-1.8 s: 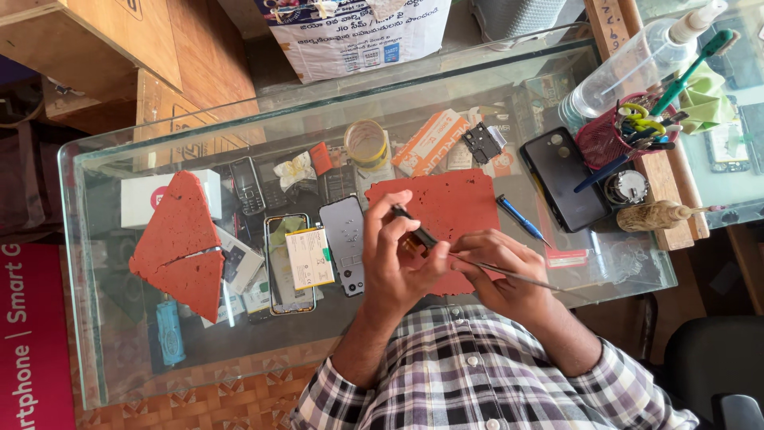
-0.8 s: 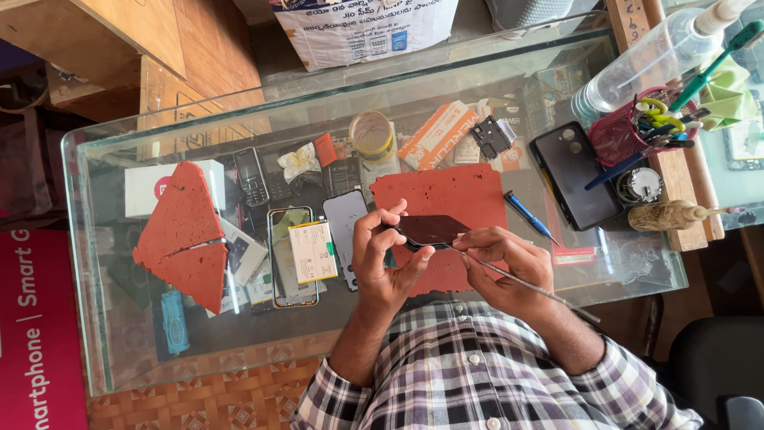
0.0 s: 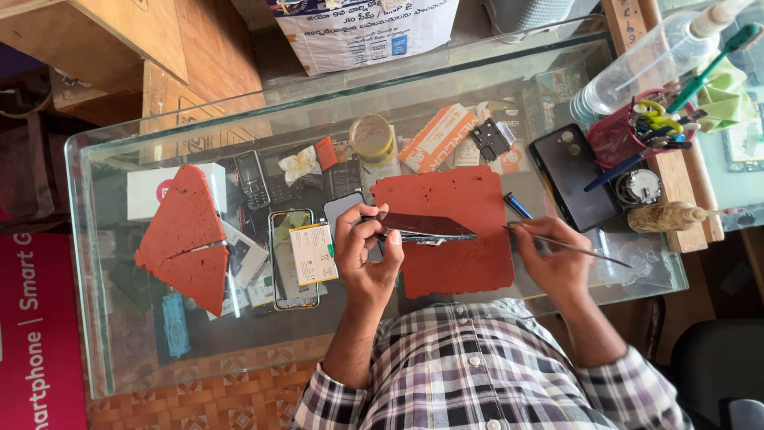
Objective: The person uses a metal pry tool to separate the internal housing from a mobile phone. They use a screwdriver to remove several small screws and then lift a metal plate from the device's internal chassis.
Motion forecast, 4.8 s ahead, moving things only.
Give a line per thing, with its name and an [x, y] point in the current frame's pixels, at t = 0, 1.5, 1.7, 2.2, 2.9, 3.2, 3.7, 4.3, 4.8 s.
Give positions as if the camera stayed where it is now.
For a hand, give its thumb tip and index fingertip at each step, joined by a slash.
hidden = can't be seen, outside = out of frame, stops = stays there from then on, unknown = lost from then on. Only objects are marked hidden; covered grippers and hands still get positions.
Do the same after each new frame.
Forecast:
phone chassis with silver inner plate: [423, 239] [433, 245] [436, 244] [440, 251] [434, 244] [415, 236] [437, 225] [433, 247] [423, 251]
phone display panel with orange flex cable: [426, 225] [441, 227] [441, 226] [449, 229] [444, 226] [430, 222] [462, 206] [492, 212] [536, 191]
thin metal pry tool: [571, 247] [533, 264] [540, 274] [533, 255] [525, 258] [566, 270] [515, 259] [514, 276] [571, 258]
left hand: [397, 232]/[385, 227] [432, 247]/[420, 237] [430, 244]/[416, 237] [463, 252]/[430, 243] [451, 243]/[423, 231] [420, 238]/[406, 214] [465, 234]/[441, 183] [442, 267]/[408, 217] [421, 285]/[381, 228]
right hand: [519, 231]/[523, 229] [492, 251]/[502, 255] [489, 249]/[502, 254] [496, 246]/[496, 244] [493, 252]/[493, 251] [518, 247]/[521, 246] [480, 241]/[483, 225] [492, 237]/[499, 234] [539, 215]/[532, 209]

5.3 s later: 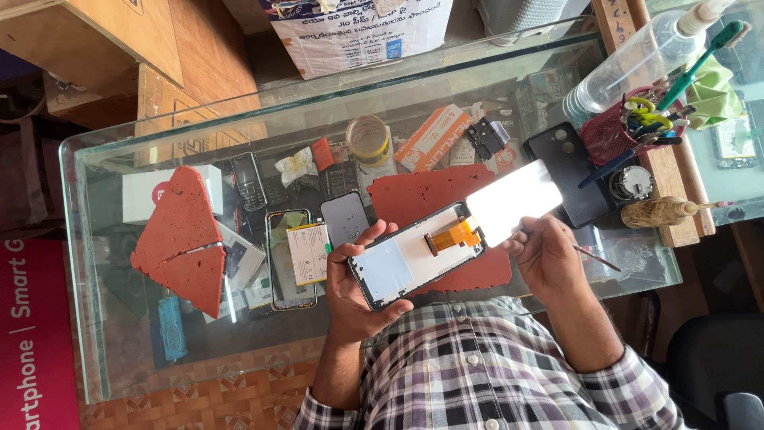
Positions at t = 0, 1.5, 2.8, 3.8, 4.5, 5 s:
phone chassis with silver inner plate: [415, 256] [406, 267] [419, 264] [436, 262] stops
phone display panel with orange flex cable: [513, 203] [504, 208] [413, 142] [415, 138] [430, 159] [395, 139]
thin metal pry tool: [581, 251] [568, 251] [515, 207] [543, 209] stops
left hand: [405, 307]/[363, 247] [425, 299]/[378, 246] [436, 294]/[399, 233] [455, 287]/[417, 235] [452, 284]/[414, 229] [453, 285]/[413, 230]
right hand: [536, 218]/[529, 228] [522, 223]/[514, 223] [510, 175]/[504, 167] [425, 169]/[414, 158] [489, 164]/[488, 160] [445, 131]/[459, 104]

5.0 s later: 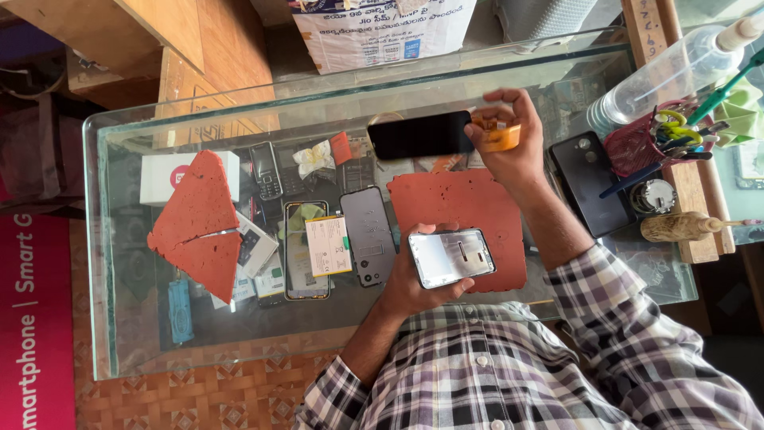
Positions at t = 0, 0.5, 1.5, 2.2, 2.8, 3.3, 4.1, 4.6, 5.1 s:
phone chassis with silver inner plate: [451, 257] [452, 258] [453, 261] [456, 279] [456, 276] [454, 265] [452, 262] stops
phone display panel with orange flex cable: [420, 135] [408, 150] stops
small black motherboard cover plate: hidden hidden [499, 141] [510, 142] [360, 227] stops
left hand: [469, 285]/[433, 227] [469, 285]/[435, 228] [470, 288]/[435, 229] [475, 307]/[448, 247] [477, 307]/[446, 250] [473, 292]/[442, 243] [474, 284]/[436, 237] stops
right hand: [471, 131]/[487, 104] [499, 136]/[480, 124] [515, 144]/[495, 126] [506, 142]/[510, 137] [438, 204]/[432, 190] [502, 256]/[501, 249] [502, 266]/[499, 260] [504, 270]/[497, 259] [528, 229]/[529, 229]

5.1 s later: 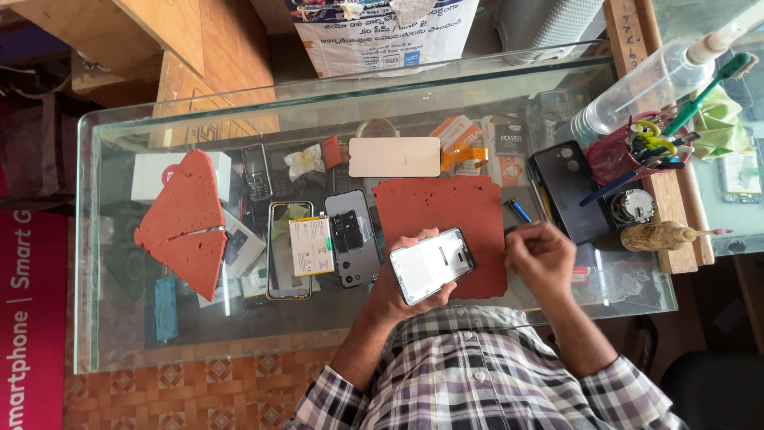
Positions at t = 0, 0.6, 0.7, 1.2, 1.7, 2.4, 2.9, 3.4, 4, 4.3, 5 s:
right hand: [513, 237]/[514, 237] [479, 277]/[469, 259] [474, 279]/[465, 264] [475, 281]/[471, 275] [472, 284]/[470, 277] [483, 283]/[478, 276] [493, 279]/[493, 271] [505, 269]/[497, 256] [489, 286]/[481, 279] [501, 287]/[488, 277] [487, 269]/[486, 261]

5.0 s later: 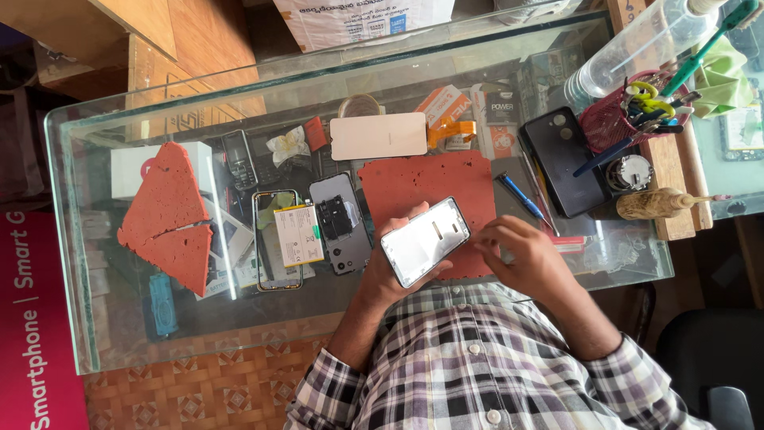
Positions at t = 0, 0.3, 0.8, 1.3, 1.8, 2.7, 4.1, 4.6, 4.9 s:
phone chassis with silver inner plate: [425, 242] [426, 243] [420, 238] [413, 235] [424, 247] [423, 246] [422, 244] [414, 228] [410, 213]
tape-wrapped squeeze bottle with nozzle: [651, 204] [651, 204] [651, 204] [649, 201] [552, 225] [481, 218] [496, 243] [530, 274] [527, 278]
left hand: [449, 269]/[409, 221] [450, 270]/[410, 221] [442, 265]/[401, 220] [414, 248]/[387, 195] [421, 224]/[411, 209] [419, 222]/[408, 195] [418, 222]/[407, 196] [406, 209]/[391, 183] [403, 207]/[390, 186]
right hand: [480, 250]/[478, 242] [472, 250]/[470, 241] [594, 234]/[628, 225] [623, 212]/[673, 204] [542, 236]/[562, 201] [473, 232]/[484, 200] [492, 257]/[501, 227] [526, 288]/[527, 257] [519, 293]/[524, 260]

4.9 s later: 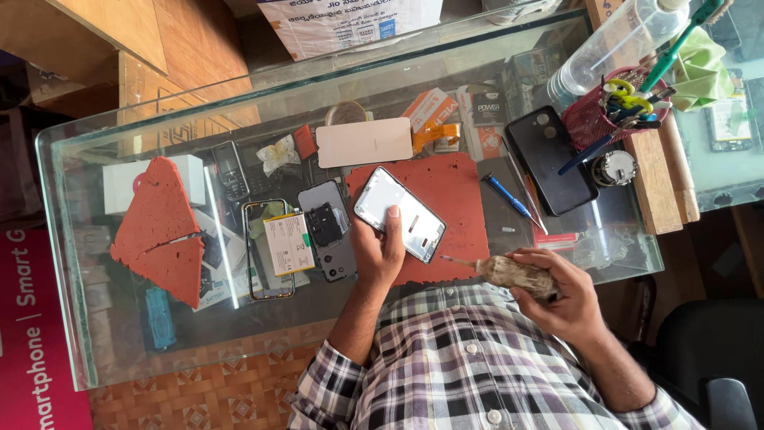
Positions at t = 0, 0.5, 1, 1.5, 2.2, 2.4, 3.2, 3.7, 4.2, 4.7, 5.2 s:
phone chassis with silver inner plate: [400, 215] [402, 214] [402, 214] [403, 214] [405, 231] [409, 233] [411, 232] stops
tape-wrapped squeeze bottle with nozzle: [518, 276] [507, 280] [513, 272] [516, 265] [582, 232] [650, 205] [639, 192] stops
metal tweezers: hidden hidden hidden hidden hidden hidden hidden hidden [657, 105] [465, 179] [436, 177]
left hand: [393, 210]/[379, 190] [395, 210]/[380, 191] [396, 210]/[380, 192] [397, 210]/[383, 198] [401, 214]/[390, 201] [406, 213]/[397, 210] [407, 210]/[399, 212] [408, 212]/[398, 212] [410, 212]/[400, 209] stops
right hand: [512, 291]/[515, 258] [502, 294]/[505, 260] [507, 286]/[513, 253] [509, 277]/[516, 247] [578, 251]/[608, 234] [629, 217]/[684, 212] [631, 195]/[694, 184] [632, 124]/[643, 109] [722, 89]/[723, 97] [475, 191]/[473, 181] [451, 199]/[450, 189]

